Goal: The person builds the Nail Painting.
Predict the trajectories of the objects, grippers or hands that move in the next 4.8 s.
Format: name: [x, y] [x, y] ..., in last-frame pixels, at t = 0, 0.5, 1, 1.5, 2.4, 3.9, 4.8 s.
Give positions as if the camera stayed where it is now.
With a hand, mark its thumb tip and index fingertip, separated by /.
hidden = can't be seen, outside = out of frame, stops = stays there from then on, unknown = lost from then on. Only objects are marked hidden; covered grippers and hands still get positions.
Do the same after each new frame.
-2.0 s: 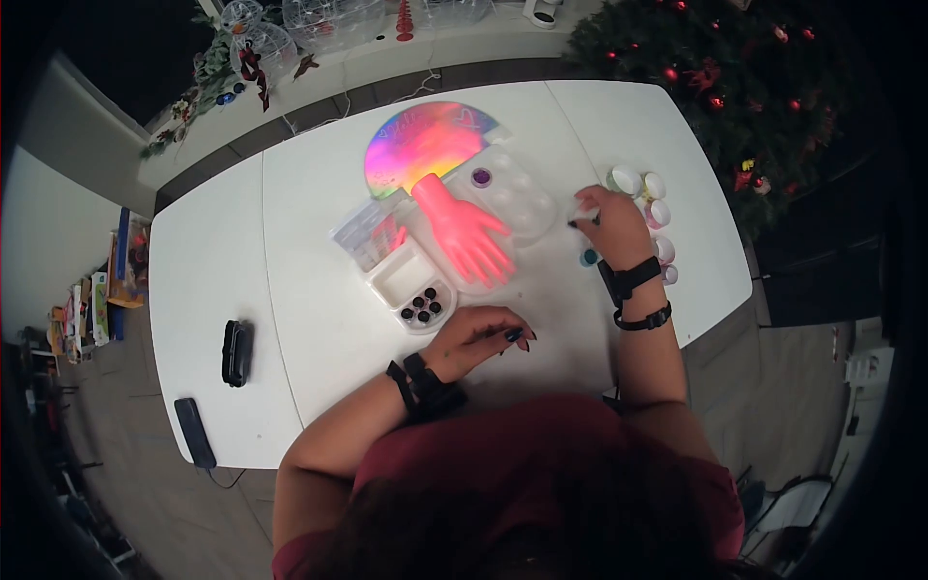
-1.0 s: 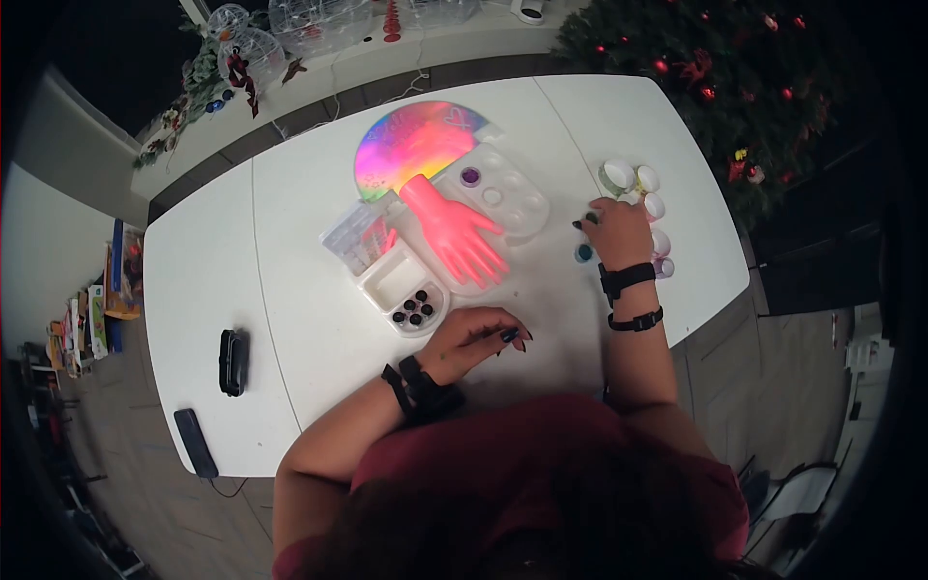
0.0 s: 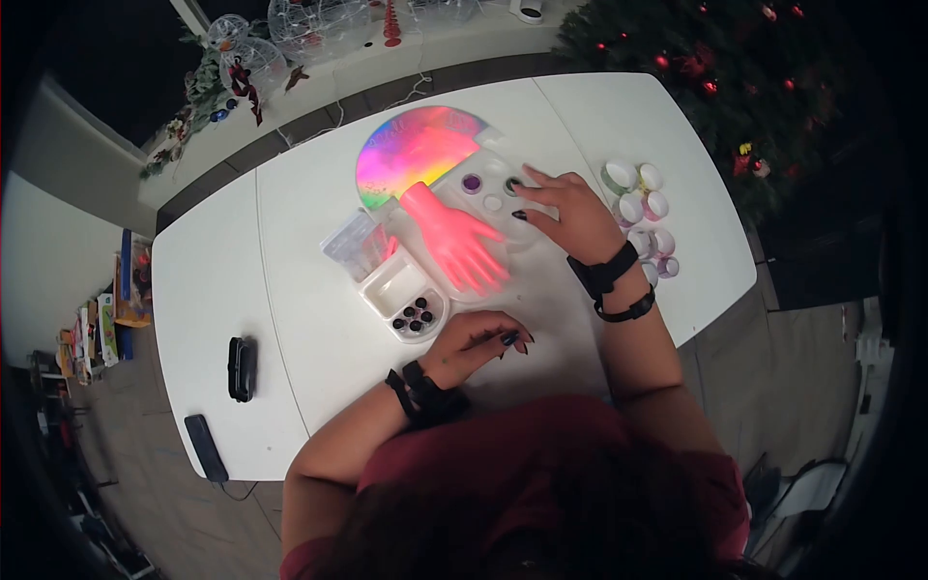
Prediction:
teal glitter pot: [576, 238] [570, 228] [541, 229] [507, 229] stops
silver glitter pot: hidden hidden [606, 257] [583, 242] [536, 215] [528, 214] [528, 214]
green sticker roll: [619, 175] [619, 175] [619, 175] [619, 175] [619, 175] [514, 314] [507, 322]
yellow sticker roll: [650, 177] [650, 177] [650, 177] [650, 177] [650, 177] [641, 169] [509, 319]
left hand: [506, 342]/[526, 336] [502, 340]/[523, 335] [509, 331]/[524, 336] [511, 326]/[526, 336] [492, 318]/[513, 320] [504, 319]/[524, 283] [487, 303]/[510, 281]
right hand: [531, 212]/[523, 192] [572, 244]/[569, 217] [522, 237]/[516, 223] [599, 246]/[601, 229] [537, 220]/[534, 211] [648, 172]/[641, 149] [541, 336]/[512, 292]

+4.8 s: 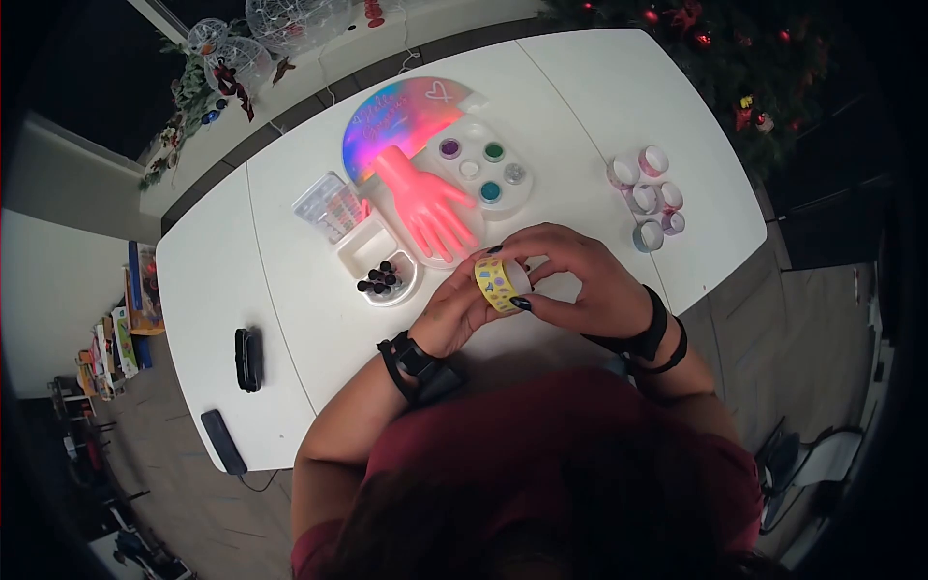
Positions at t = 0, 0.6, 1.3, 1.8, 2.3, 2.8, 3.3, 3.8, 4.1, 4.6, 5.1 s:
pale lilac sticker roll: [624, 173] [624, 173] [624, 173] [624, 173] [624, 173] [618, 167] [503, 290] hidden hidden hidden hidden
pink sticker roll: [652, 161] [652, 161] [652, 161] [652, 161] [652, 161] [652, 161] [652, 161] [652, 161] [633, 150] [503, 267] [490, 282]
left hand: [479, 270]/[503, 245] [492, 293]/[504, 243] [485, 277]/[508, 249] [486, 273]/[510, 248] [483, 274]/[505, 247] [492, 275]/[513, 249] [481, 269]/[507, 247] [476, 263]/[501, 247] [492, 276]/[511, 247] [490, 272]/[510, 250] [484, 272]/[506, 251]
right hand: [534, 301]/[496, 255] [523, 289]/[500, 264] [527, 289]/[495, 266] [520, 290]/[494, 276] [520, 281]/[496, 265] [620, 179]/[613, 149] [516, 301]/[500, 283] [525, 288]/[505, 240] [634, 151]/[625, 119] [542, 288]/[516, 265] [525, 296]/[503, 285]

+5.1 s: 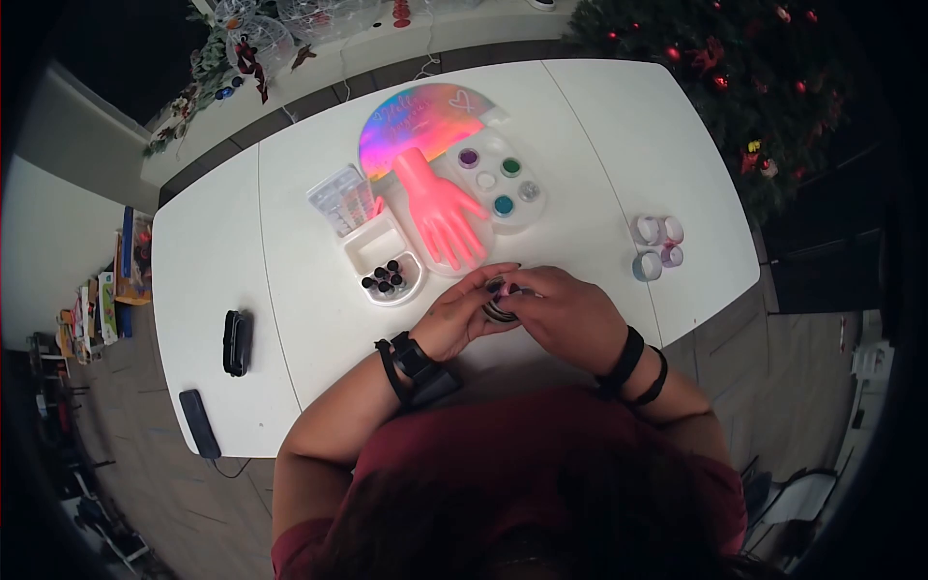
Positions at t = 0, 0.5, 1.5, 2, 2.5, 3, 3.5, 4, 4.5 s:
lavender sticker roll: [647, 231] [654, 230] [530, 280] [519, 287] [531, 294] [535, 288] [510, 302] hidden hidden
rose patterned sticker roll: [671, 229] [671, 229] [671, 229] [671, 229] [671, 229] [671, 229] [671, 229] [671, 229] [645, 221]
left hand: [490, 283]/[512, 265] [498, 287]/[517, 261] [495, 290]/[509, 278] [504, 300]/[515, 274] [502, 296]/[518, 270] [492, 286]/[514, 267] [491, 278]/[515, 264] [498, 295]/[519, 263] [498, 294]/[520, 263]
right hand: [528, 311]/[509, 298] [647, 226]/[643, 189] [534, 290]/[531, 251] [543, 283]/[534, 242] [528, 304]/[519, 269] [547, 288]/[539, 265] [521, 310]/[513, 296] [605, 244]/[599, 203] [640, 221]/[636, 202]

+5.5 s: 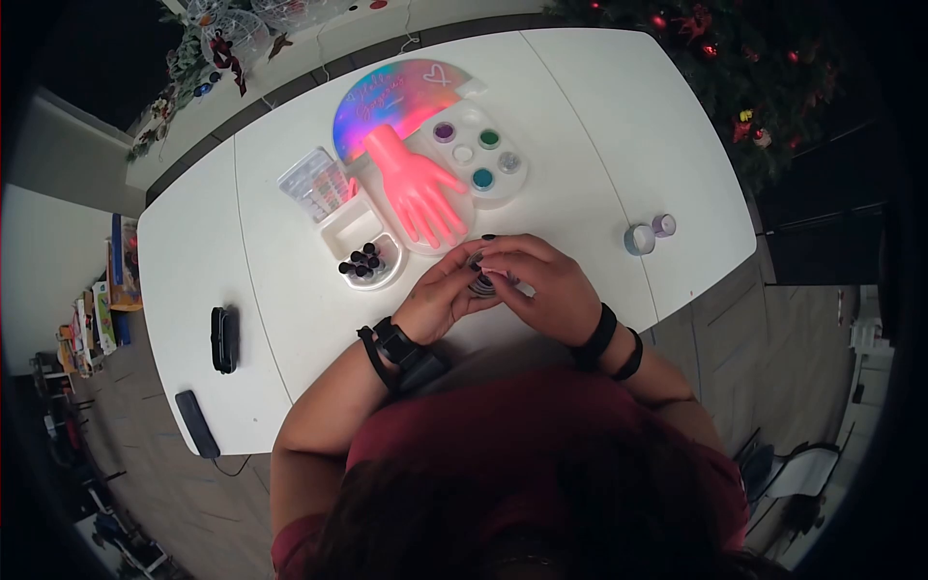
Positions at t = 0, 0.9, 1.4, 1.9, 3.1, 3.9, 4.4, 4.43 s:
blue sticker roll: [639, 239] [639, 239] [619, 244] [503, 266] [498, 279] [492, 284] hidden hidden
left hand: [471, 263]/[490, 238] [474, 257]/[497, 233] [479, 261]/[501, 236] [476, 270]/[494, 236] stops
right hand: [493, 276]/[485, 263] [572, 235]/[571, 212] [621, 252]/[623, 226] [512, 282]/[496, 255] [508, 288]/[497, 271] [510, 278]/[498, 273] [502, 290]/[499, 281] [501, 290]/[498, 281]

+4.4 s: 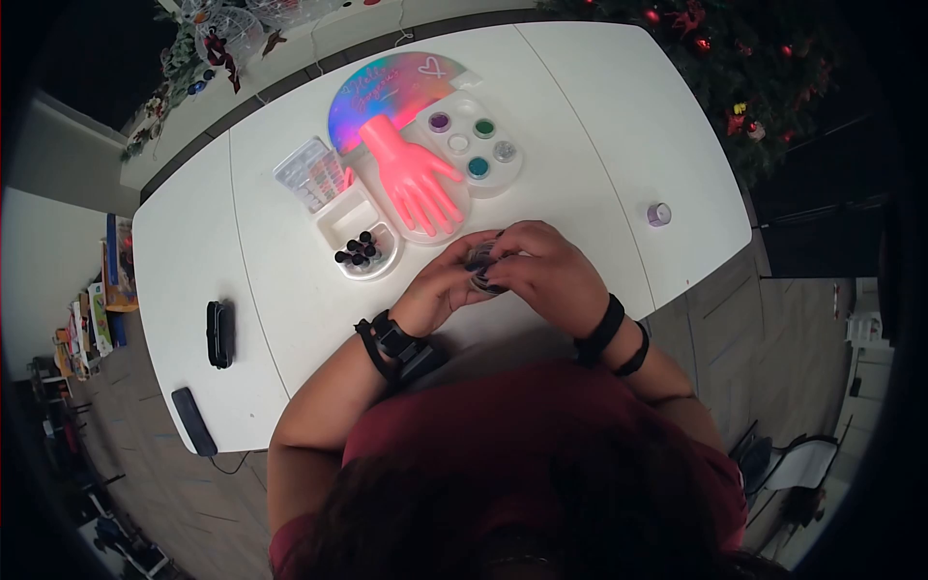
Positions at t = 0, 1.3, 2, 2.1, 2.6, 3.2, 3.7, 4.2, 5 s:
green sticker roll: [484, 268] [480, 265] [479, 266] [480, 264] [480, 265] [485, 267] [484, 260] [458, 254] [363, 215]
small purple sticker roll: [658, 215] [497, 251] [497, 257] [496, 255] [493, 259] [496, 264] hidden hidden hidden
left hand: [474, 264]/[494, 228] [472, 249]/[491, 225] [478, 257]/[489, 229] [477, 257]/[489, 228] [479, 260]/[490, 227] [479, 259]/[492, 228] [479, 268]/[488, 221] [454, 275]/[447, 207] [277, 229]/[278, 208]
right hand: [498, 277]/[496, 268] [500, 270]/[495, 258] [504, 271]/[501, 261] [503, 267]/[500, 259] [507, 267]/[502, 254] [507, 269]/[504, 262] [506, 274]/[503, 254] [473, 256]/[460, 207] [363, 169]/[339, 149]

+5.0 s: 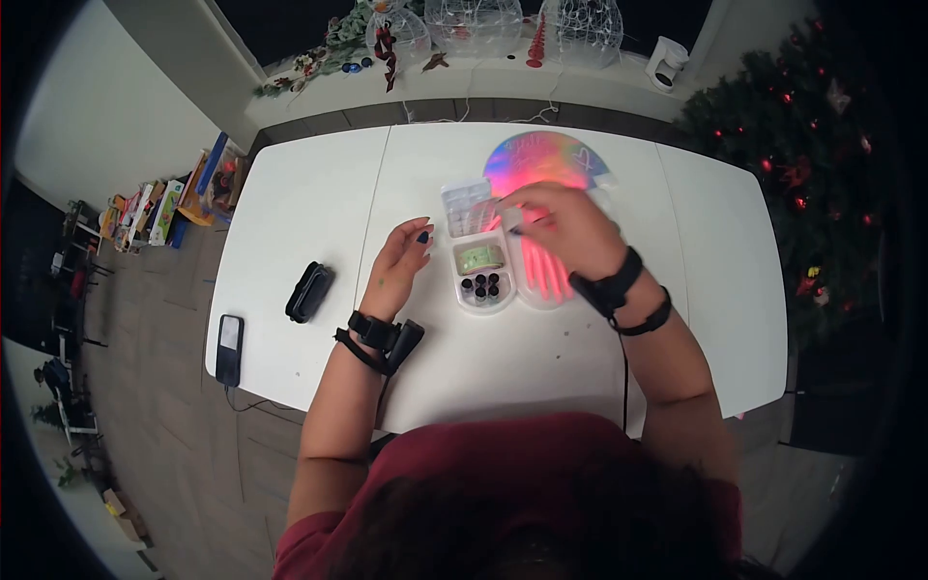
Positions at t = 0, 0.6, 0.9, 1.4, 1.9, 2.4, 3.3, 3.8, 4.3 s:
white glitter pot: [609, 238] [609, 238] [609, 238] [609, 238] [609, 238] [609, 238] [602, 254] [593, 219] [593, 219]
green glitter pot: [635, 235] [635, 235] [635, 235] [635, 235] [635, 235] [635, 235] [627, 252] [617, 221] [617, 221]
teal glitter pot: [616, 263] [616, 263] [616, 263] [616, 263] [616, 263] [616, 263] [606, 281] [595, 244] [595, 244]
silver glitter pot: [643, 259] [643, 259] [643, 259] [643, 259] [643, 259] [643, 259] [631, 279] [620, 246] [620, 246]
green sticker roll: [478, 258] [478, 258] [478, 258] [478, 258] [478, 258] [478, 258] [486, 261] [487, 214] [487, 214]
nail station with pink practice hand: [542, 261] [542, 261] [542, 261] [542, 261] [542, 261] [542, 261] [554, 260] [547, 217] [547, 217]
holographic semicircular backdrop: [544, 161] [548, 163] [562, 170] [561, 158] [549, 173] [547, 184] [553, 187] [551, 151] [551, 151]
left hand: [422, 235]/[424, 218] [448, 204]/[457, 191] [446, 200]/[456, 190] [451, 201]/[459, 186] [452, 202]/[458, 187] [454, 207]/[460, 199] [435, 274]/[452, 275] [417, 229]/[432, 222] [400, 231]/[407, 256]
right hand: [523, 224]/[509, 200] [616, 186]/[608, 167] [633, 201]/[633, 182] [636, 196]/[644, 185] [619, 195]/[619, 176] [613, 200]/[606, 197] [623, 297]/[641, 255] [643, 254]/[651, 225] [655, 253]/[645, 243]

